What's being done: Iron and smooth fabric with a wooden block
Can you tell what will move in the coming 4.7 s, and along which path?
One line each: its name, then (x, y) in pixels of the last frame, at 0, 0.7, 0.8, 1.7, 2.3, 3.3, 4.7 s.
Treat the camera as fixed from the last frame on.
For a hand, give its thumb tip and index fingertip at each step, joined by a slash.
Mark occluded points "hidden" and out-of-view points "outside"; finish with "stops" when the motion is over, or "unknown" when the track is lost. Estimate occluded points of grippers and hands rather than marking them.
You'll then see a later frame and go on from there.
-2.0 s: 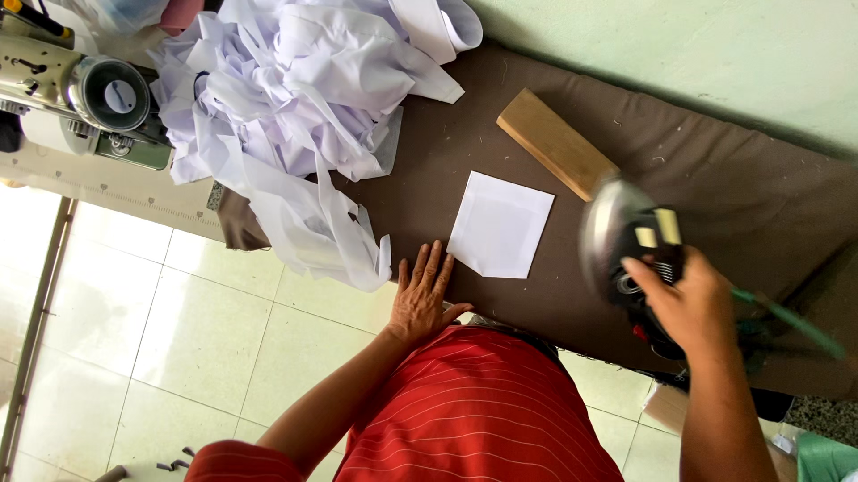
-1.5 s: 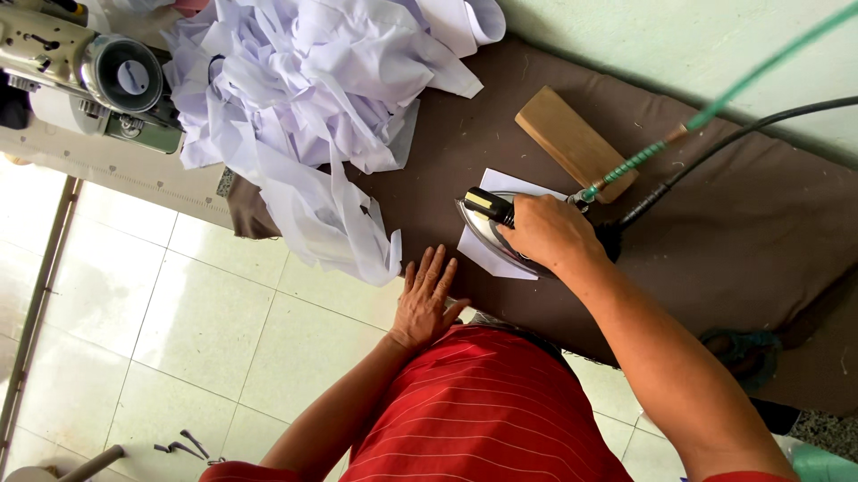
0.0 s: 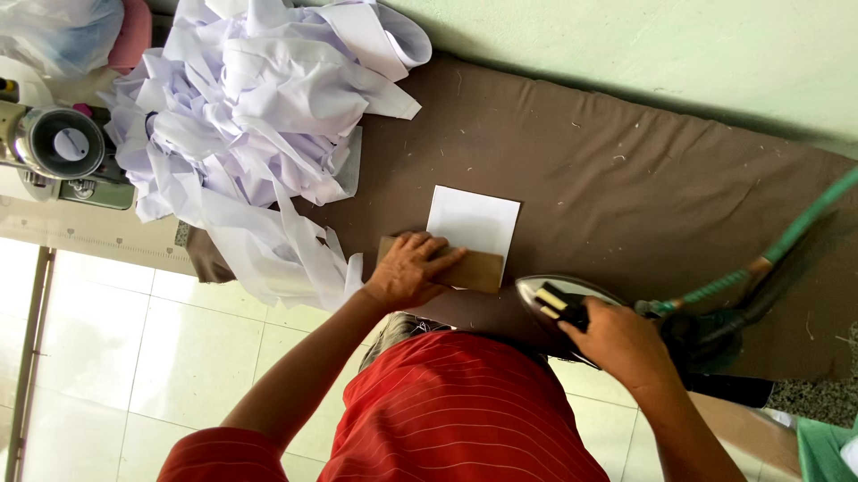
black and silver steam iron: (590, 319) (486, 229) (474, 237) (485, 192) (466, 215) (528, 212) (478, 242)
wooden block: (442, 265) (454, 302) (454, 303) (451, 302) (452, 305) (434, 201) (399, 223)
left hand: (446, 291)/(465, 253) (459, 322)/(473, 290) (457, 327)/(471, 293) (459, 324)/(471, 292) (456, 326)/(471, 293) (456, 216)/(439, 177) (429, 231)/(395, 199)
right hand: (562, 327)/(588, 322) (462, 238)/(479, 229) (449, 238)/(465, 234) (467, 185)/(480, 177) (440, 228)/(453, 210) (518, 190)/(537, 186) (472, 207)/(498, 224)

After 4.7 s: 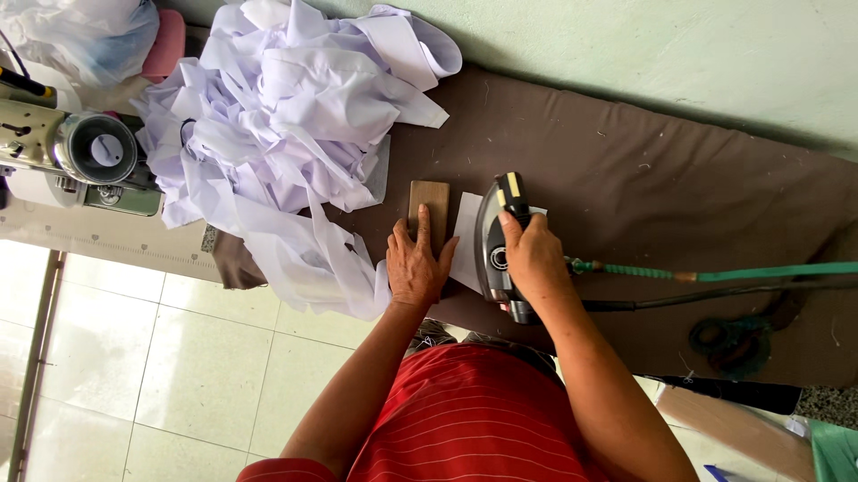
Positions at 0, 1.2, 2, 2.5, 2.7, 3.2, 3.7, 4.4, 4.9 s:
black and silver steam iron: (505, 249) (578, 267) (606, 277) (534, 278) (544, 267) (583, 235) (651, 252) (606, 283) (518, 275)
wooden block: (426, 230) (478, 233) (519, 254) (459, 229) (459, 229) (461, 217) (510, 210) (433, 187) (430, 185)
left hand: (455, 239)/(421, 206) (500, 243)/(483, 203) (542, 265)/(525, 226) (477, 228)/(460, 199) (488, 235)/(461, 199) (474, 237)/(471, 194) (511, 237)/(546, 205) (447, 208)/(455, 164) (444, 204)/(451, 160)
right hand: (502, 215)/(525, 231) (580, 233)/(590, 254) (604, 243)/(611, 264) (521, 258)/(544, 268) (531, 244)/(558, 257) (578, 196)/(597, 218) (655, 213)/(661, 242) (588, 257)/(614, 267) (475, 290)/(502, 284)

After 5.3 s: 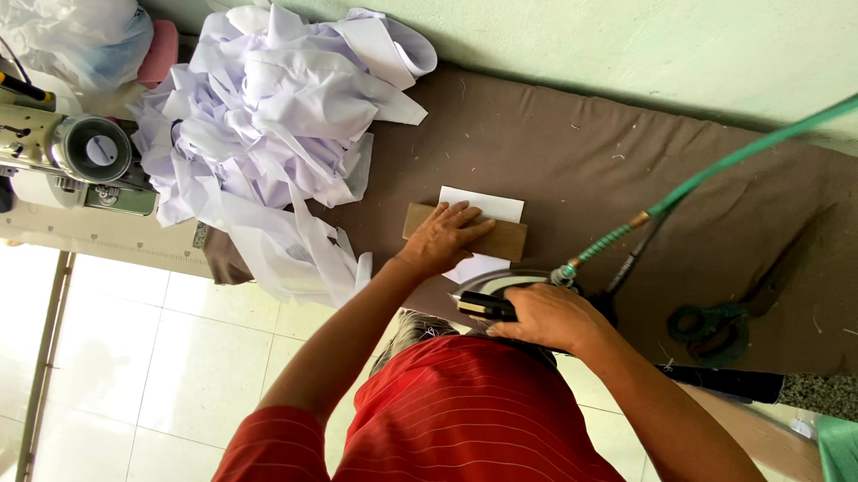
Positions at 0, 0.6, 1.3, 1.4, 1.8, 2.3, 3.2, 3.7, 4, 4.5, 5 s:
black and silver steam iron: (523, 303) (616, 311) (488, 211) (504, 202) (642, 157) (691, 193) stops
wooden block: (465, 232) (473, 279) (467, 309) (463, 309) (481, 239) (487, 187) (466, 253) (472, 210) (474, 190) (473, 302) (556, 168)
white fabric pocket piece: (483, 222) (483, 222) (483, 222) (483, 222) (483, 222) (483, 222) (483, 222) (483, 222) (483, 222) (483, 222) (473, 242)
left hand: (470, 257)/(495, 224) (479, 301)/(501, 273) (471, 334)/(495, 303) (468, 333)/(492, 303) (486, 260)/(508, 235) (494, 210)/(514, 180) (473, 274)/(491, 247) (476, 308)/(454, 256) (471, 315)/(445, 263) (414, 225)/(401, 213) (459, 201)/(443, 195)
right hand: (491, 324)/(518, 318) (599, 294)/(615, 312) (463, 211)/(486, 206) (486, 195)/(509, 186) (650, 186)/(661, 182) (682, 219)/(691, 220) (627, 282)/(636, 272) (478, 235)/(478, 201) (477, 212)/(476, 180) (476, 321)/(471, 288) (542, 201)/(568, 162)

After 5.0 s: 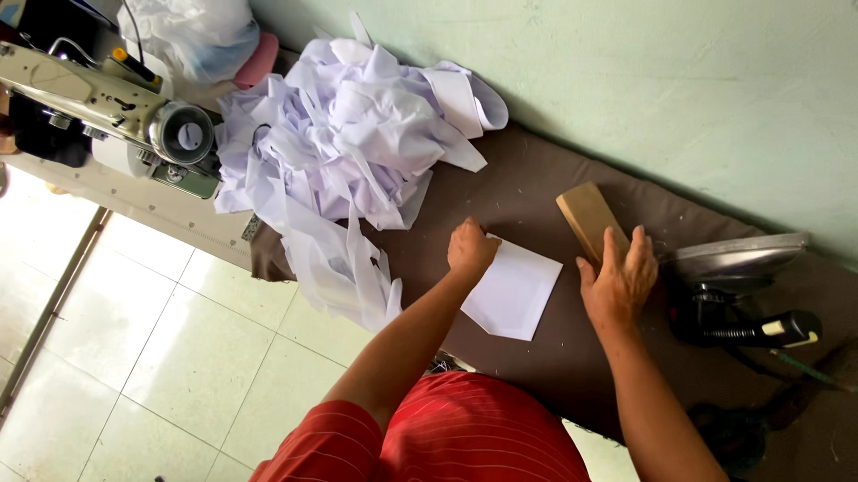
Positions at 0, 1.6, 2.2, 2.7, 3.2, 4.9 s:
white fabric pocket piece: (511, 288) (650, 346) (701, 405) hidden hidden hidden
bunch of white fabric strips: (349, 163) (349, 163) (349, 163) (349, 163) (340, 154) (375, 201)
left hand: (497, 244)/(483, 236) (457, 278)/(460, 269) (559, 362)/(562, 350) (451, 280)/(449, 275) (400, 146)/(400, 140) (417, 302)/(413, 293)
right hand: (579, 262)/(612, 231) (618, 335)/(613, 342) (686, 389)/(685, 395) unknown

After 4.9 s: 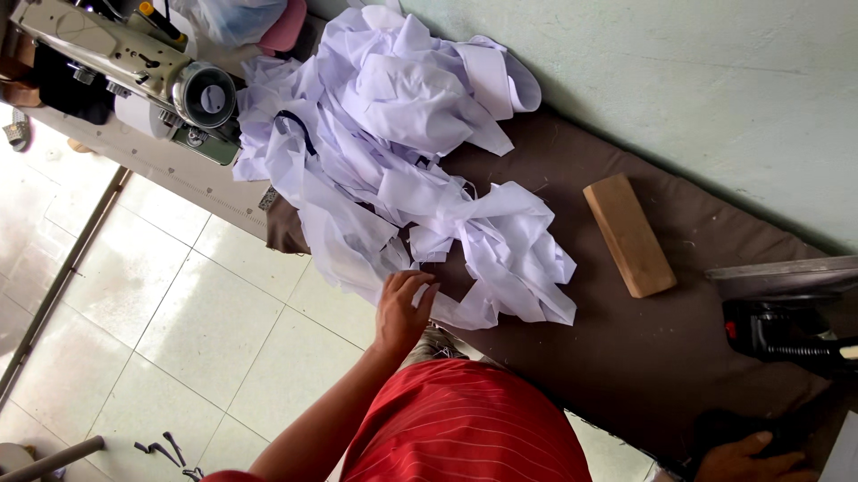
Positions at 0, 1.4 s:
left hand: (437, 287)/(433, 278) (407, 296)/(405, 286)
right hand: (766, 432)/(802, 458) (489, 189)/(491, 187)

